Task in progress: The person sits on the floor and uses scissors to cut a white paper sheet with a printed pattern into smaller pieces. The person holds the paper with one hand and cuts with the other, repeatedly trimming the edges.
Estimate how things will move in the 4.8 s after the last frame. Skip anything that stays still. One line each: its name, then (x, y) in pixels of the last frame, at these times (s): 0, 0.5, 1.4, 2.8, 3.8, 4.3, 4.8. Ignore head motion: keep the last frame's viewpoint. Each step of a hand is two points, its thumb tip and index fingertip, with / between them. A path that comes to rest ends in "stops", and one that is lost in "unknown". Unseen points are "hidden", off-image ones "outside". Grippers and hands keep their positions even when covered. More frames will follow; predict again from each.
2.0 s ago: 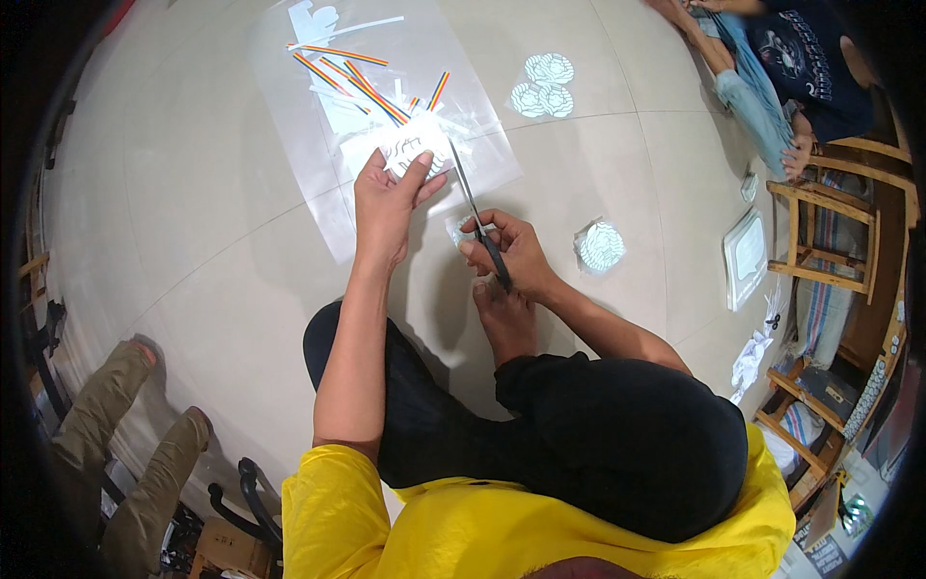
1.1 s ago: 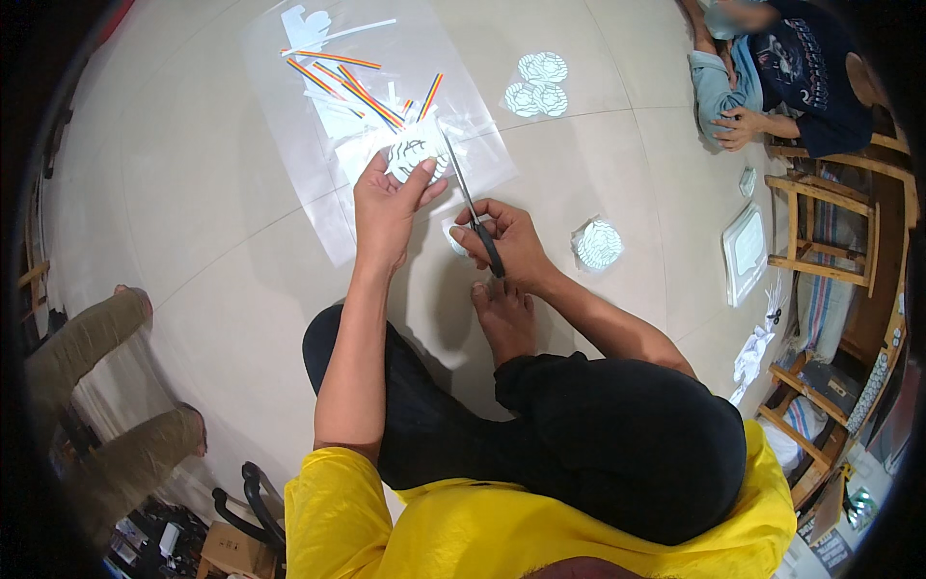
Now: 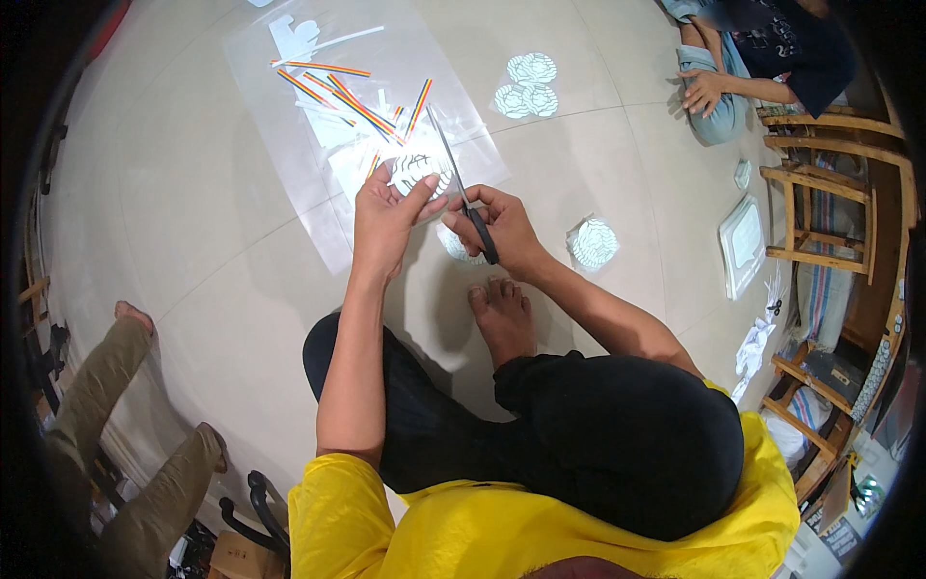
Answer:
black-handled scissors: (464, 200) (463, 193) (465, 147) (457, 214) (457, 203) stops
white patterned paper piece: (420, 169) (422, 171) (421, 164) (397, 155) (405, 160) stops
left hand: (435, 176)/(421, 158) (437, 179)/(426, 160) (426, 176)/(426, 169) (410, 166)/(406, 156) (418, 168)/(415, 158) stops
right hand: (446, 219)/(452, 213) (444, 212)/(449, 208) (444, 183)/(452, 159) (443, 238)/(446, 230) (440, 228)/(449, 220) stops

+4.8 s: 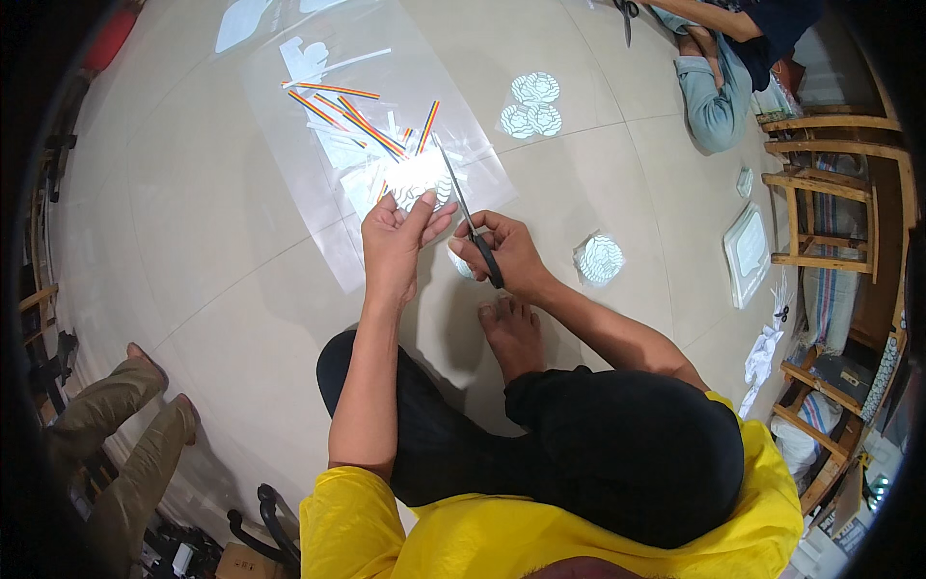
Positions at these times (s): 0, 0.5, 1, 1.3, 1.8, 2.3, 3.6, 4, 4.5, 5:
black-handled scissors: (470, 221) (470, 216) (469, 213) (468, 211) (479, 192) (588, 199) (544, 216) (526, 191) (487, 169) (467, 227)
white patterned paper piece: (420, 182) (423, 187) (426, 190) (426, 189) (419, 189) (545, 215) (601, 257) stops
white patterned paper piece: (462, 261) (462, 261) (462, 261) (462, 261) (462, 261) (462, 261) (457, 246) (459, 197) (424, 180) (412, 177)
left hand: (432, 194)/(427, 182) (436, 197)/(432, 185) (436, 199)/(431, 187) (437, 199)/(432, 186) (423, 194)/(429, 190) (496, 234)/(492, 226) (439, 231)/(432, 225) (436, 197)/(438, 195) (425, 189)/(425, 178) (416, 182)/(415, 173)
right hand: (451, 245)/(459, 239) (453, 238)/(457, 232) (454, 237)/(458, 232) (454, 237)/(457, 233) (464, 214)/(466, 208) (568, 219)/(579, 201) (535, 247)/(550, 222) (503, 216)/(508, 195) (462, 203)/(471, 183) (455, 254)/(457, 245)

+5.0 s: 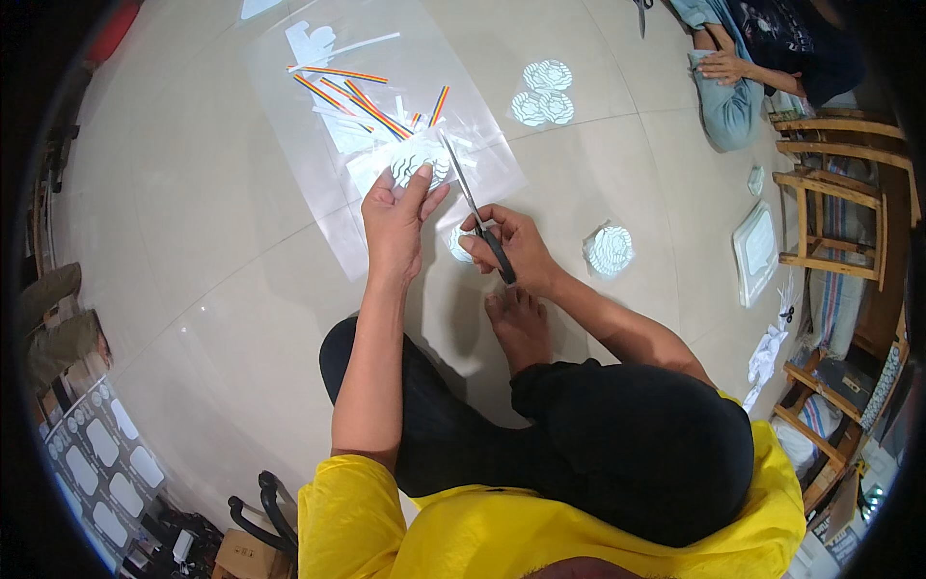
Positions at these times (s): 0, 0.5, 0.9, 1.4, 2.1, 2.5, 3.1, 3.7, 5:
black-handled scissors: (476, 214) (477, 216) (477, 211) (475, 201) (478, 186) (506, 144) (489, 213) (479, 231) (480, 208)
white patterned paper piece: (421, 162) (421, 160) (426, 164) (428, 167) (429, 169) (454, 195) (423, 170) (418, 165) (428, 169)
left hand: (425, 167)/(424, 157) (426, 167)/(425, 160) (431, 168)/(429, 164) (436, 172)/(431, 167) (437, 176)/(433, 163) (453, 192)/(440, 174) (432, 175)/(428, 164) (433, 174)/(428, 162) (442, 178)/(433, 162)
right hand: (463, 241)/(465, 232) (465, 242)/(467, 235) (462, 234)/(465, 228) (457, 224)/(464, 220) (462, 204)/(468, 199) (479, 176)/(489, 152) (470, 238)/(476, 220) (464, 256)/(469, 245) (463, 230)/(470, 224)

